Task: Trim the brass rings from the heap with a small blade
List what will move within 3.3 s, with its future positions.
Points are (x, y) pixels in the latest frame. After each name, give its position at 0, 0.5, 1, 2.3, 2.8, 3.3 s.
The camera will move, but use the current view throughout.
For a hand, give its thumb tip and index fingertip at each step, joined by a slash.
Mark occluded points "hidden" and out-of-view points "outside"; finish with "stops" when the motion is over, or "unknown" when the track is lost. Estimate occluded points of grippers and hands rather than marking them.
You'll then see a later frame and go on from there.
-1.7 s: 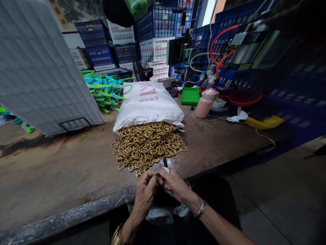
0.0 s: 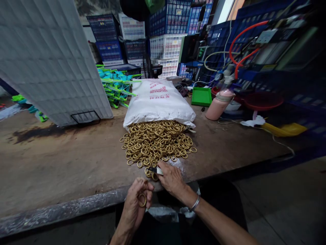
small blade with white handle: (156, 170) (172, 162) (175, 165) (173, 166) (166, 168) hidden
brass ring: (142, 200) (150, 191) hidden hidden hidden hidden
brass ring: (155, 177) (159, 173) (165, 170) (165, 169) (161, 173) (158, 170)
left hand: (145, 180)/(147, 181) (155, 173)/(156, 175) (165, 166)/(165, 172) (165, 168)/(163, 176) (163, 172)/(161, 178) (155, 167)/(158, 173)
right hand: (160, 173)/(157, 169) (167, 162)/(168, 168) (167, 165)/(168, 171) (168, 166)/(168, 172) (176, 174)/(169, 170) unknown

